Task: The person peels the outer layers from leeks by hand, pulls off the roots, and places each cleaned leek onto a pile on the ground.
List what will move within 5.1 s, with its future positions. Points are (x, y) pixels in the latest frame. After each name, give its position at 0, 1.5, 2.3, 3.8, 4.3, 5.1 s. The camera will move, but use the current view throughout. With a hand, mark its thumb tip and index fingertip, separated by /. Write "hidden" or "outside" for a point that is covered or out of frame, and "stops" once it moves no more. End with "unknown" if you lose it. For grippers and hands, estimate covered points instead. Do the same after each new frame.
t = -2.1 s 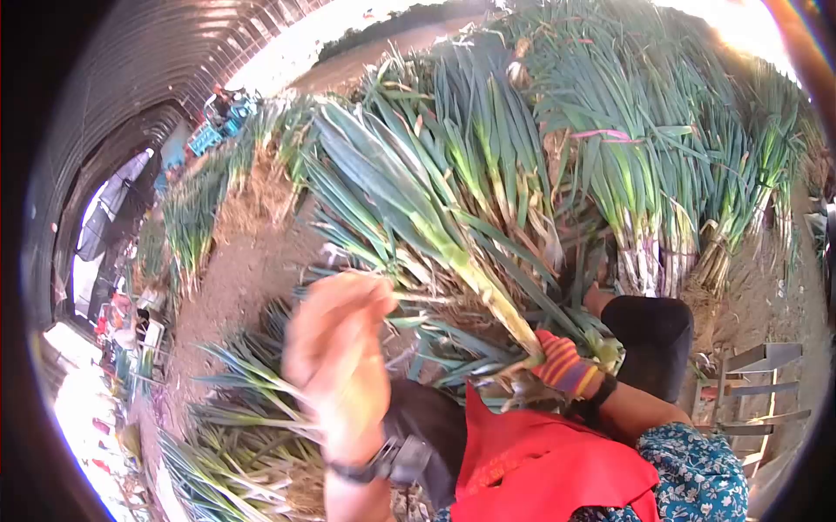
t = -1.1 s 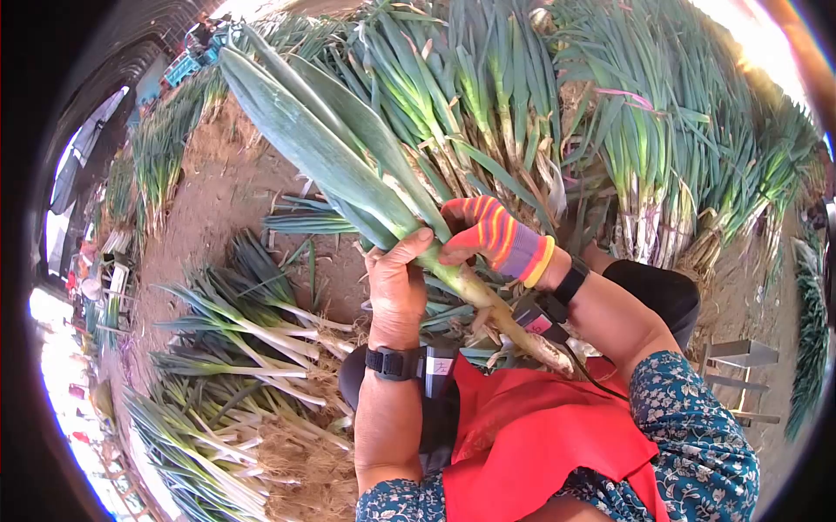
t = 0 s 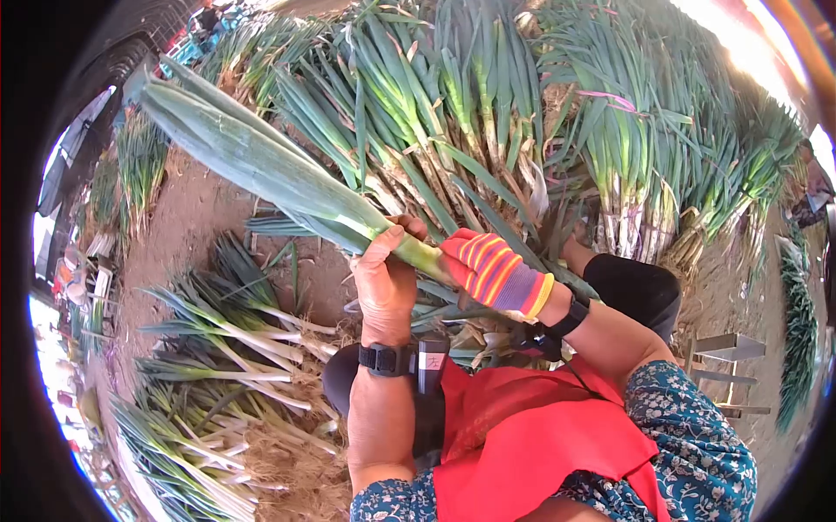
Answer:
thick leek with broad leaves: (366, 224) (370, 253) (359, 263) (334, 285) (336, 278) (310, 306)
left hand: (398, 231)/(399, 221) (394, 263)/(400, 235) (344, 242)/(350, 244) (336, 261)/(349, 269) (370, 266)/(360, 264) (273, 291)/(277, 301)
right hand: (443, 266)/(450, 256) (486, 334)/(480, 327) (440, 300)/(450, 266) (456, 322)/(456, 298) (517, 284)/(525, 284) (477, 327)/(465, 299)

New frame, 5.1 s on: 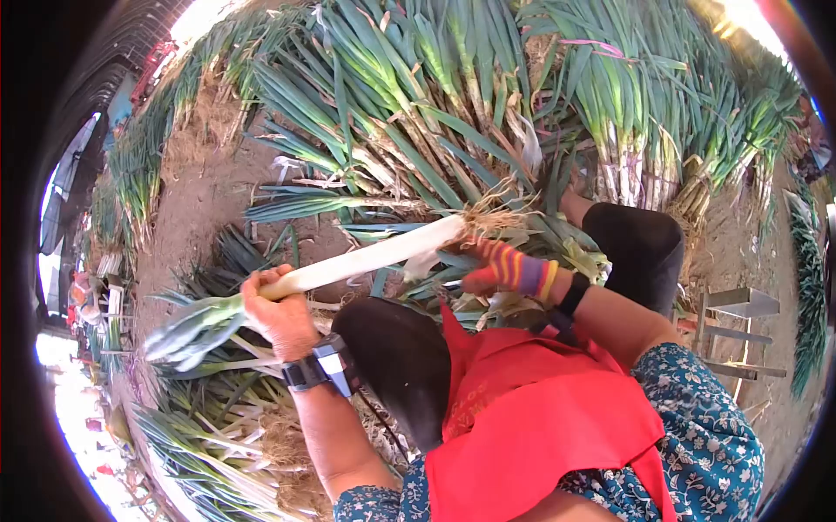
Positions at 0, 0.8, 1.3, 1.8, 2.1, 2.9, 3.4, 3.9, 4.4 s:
thick leek with broad leaves: (294, 281) (208, 325) hidden hidden hidden hidden hidden hidden hidden
slender leek: (346, 204) (346, 204) (346, 204) (348, 201) (379, 184) (366, 179) (257, 231) (294, 208) (269, 193)
left hand: (257, 271)/(261, 280) (188, 312)/(193, 318) (342, 245)/(350, 238) (378, 225)/(383, 226) (379, 217)/(388, 226) (384, 190)/(390, 187) (226, 247)/(257, 221) (280, 243)/(282, 219) (507, 290)/(505, 286)
right hand: (463, 285)/(451, 258) (490, 271)/(490, 254) (418, 215)/(414, 208) (428, 206)/(426, 193) (492, 207)/(484, 189) (420, 201)/(414, 172) (539, 261)/(538, 242) (492, 327)/(487, 318) (529, 331)/(517, 320)

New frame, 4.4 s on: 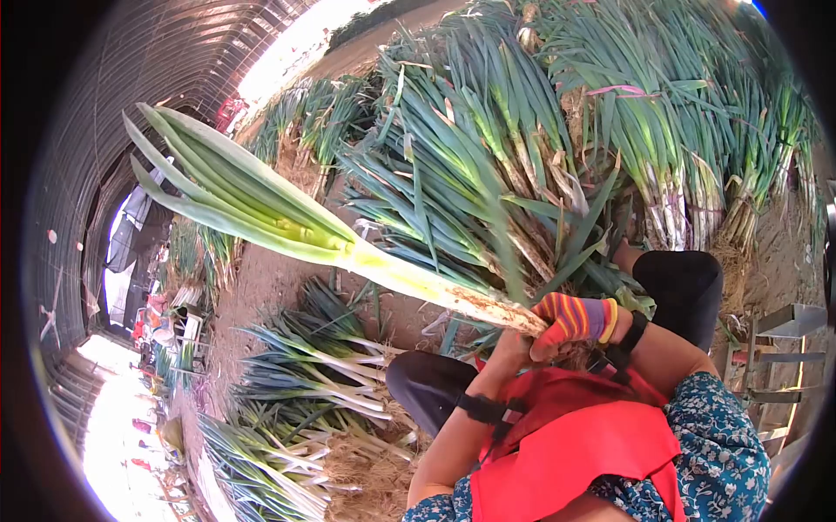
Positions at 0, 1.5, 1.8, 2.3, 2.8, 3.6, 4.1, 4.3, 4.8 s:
slender leek: (353, 254) (432, 305) (398, 321) (384, 331) stops
left hand: (537, 330)/(537, 327) (434, 311)/(435, 300) (395, 320)/(400, 309) (360, 326)/(371, 318) (357, 306)/(371, 312) (356, 321)/(368, 325) (355, 320)/(368, 320) stops
right hand: (538, 358)/(532, 350) (485, 305)/(486, 299) (542, 280)/(548, 278) (610, 296)/(613, 285) (506, 357)/(501, 356) (483, 330)/(474, 308) (466, 327)/(465, 315) (487, 352)/(487, 348) (592, 297)/(590, 284)

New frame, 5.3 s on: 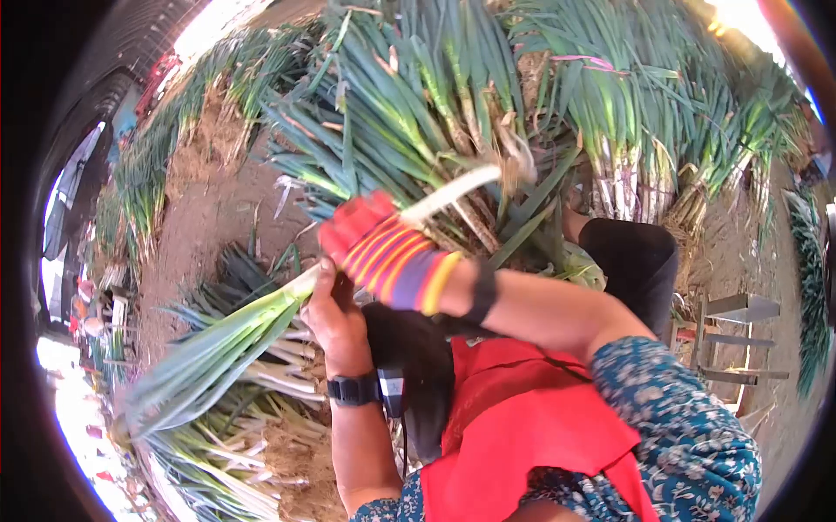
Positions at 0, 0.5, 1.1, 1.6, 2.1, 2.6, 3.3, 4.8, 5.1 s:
slender leek: (307, 281) (308, 301) (207, 317) hidden hidden hidden hidden hidden hidden
large leek with fanned leaves: hidden hidden (426, 177) (426, 177) (426, 153) (391, 152) (335, 180) (353, 210) (350, 210)
left hand: (315, 265)/(320, 254) (291, 294)/(298, 292) (245, 305)/(247, 294) (305, 262)/(307, 257) (425, 178)/(411, 184) (429, 153)/(442, 162) (336, 195)/(328, 178) (369, 220)/(378, 204) (381, 215)/(375, 201)
right hand: (356, 251)/(353, 236) (487, 268)/(491, 259) (519, 303)/(516, 290) (476, 240)/(483, 223) (488, 249)/(497, 231) (520, 293)/(520, 265) (476, 296)/(480, 267) (387, 235)/(383, 206) (401, 258)/(399, 235)

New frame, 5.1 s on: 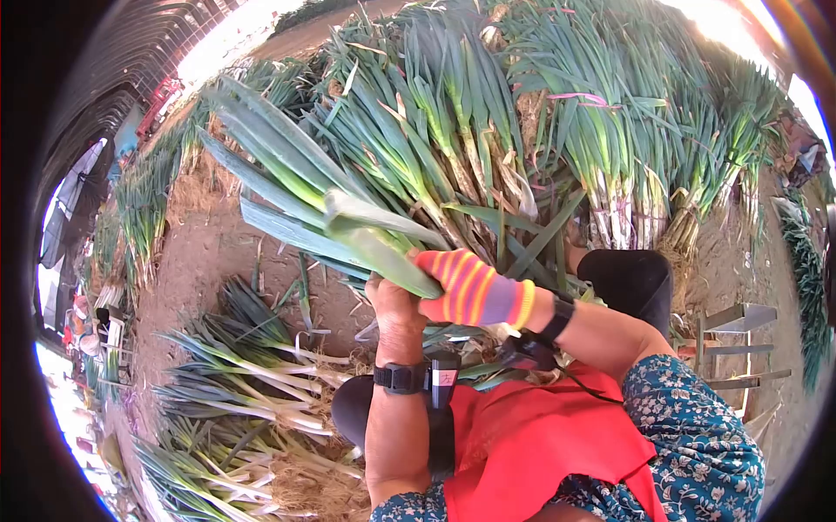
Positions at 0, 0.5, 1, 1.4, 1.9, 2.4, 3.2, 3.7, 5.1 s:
large leek with fanned leaves: (372, 248) (379, 270) (394, 277) (396, 270) (371, 295) (381, 301) (280, 367) (325, 368) (335, 317)
left hand: (406, 253)/(397, 240) (383, 260)/(383, 252) (391, 261)/(395, 260) (395, 256)/(406, 254) (338, 273)/(340, 271) (373, 275)/(373, 285) (250, 343)/(257, 355) (292, 347)/(299, 362) (362, 302)/(364, 303)
right hand: (428, 293)/(426, 272) (547, 302)/(552, 276) (504, 327)/(499, 312) (518, 328)/(518, 328) (560, 324)/(547, 305) (501, 371)/(469, 339) (536, 320)/(520, 298) (499, 345)/(503, 334) (439, 330)/(432, 312)

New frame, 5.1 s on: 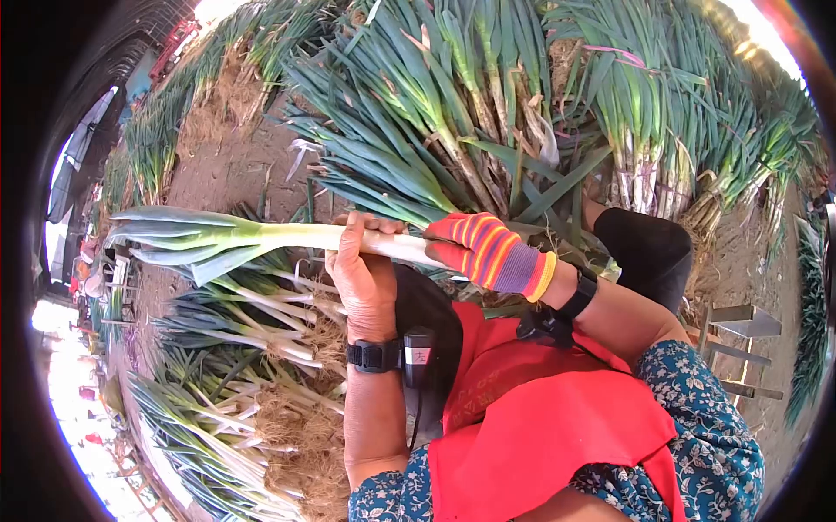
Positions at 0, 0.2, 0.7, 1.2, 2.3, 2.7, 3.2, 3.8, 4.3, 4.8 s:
large leek with fanned leaves: (327, 236) (327, 233) (330, 246) (346, 217) (320, 251) (371, 228) (378, 220) (371, 221) (393, 212) (454, 175)
left hand: (354, 218)/(357, 220) (355, 217)/(357, 217) (343, 223)/(347, 225) (365, 201)/(375, 205) (334, 243)/(334, 233) (333, 225)/(345, 220) (362, 210)/(368, 205) (358, 207)/(364, 206) (427, 225)/(434, 224) (492, 235)/(500, 228)
right hand: (436, 259)/(431, 238) (438, 252)/(437, 241) (578, 237)/(583, 228) (505, 272)/(502, 234) (517, 210)/(524, 188) (544, 210)/(553, 167) (543, 186)/(552, 185) (540, 256)/(544, 225) (502, 313)/(492, 293) (525, 278)/(520, 281)

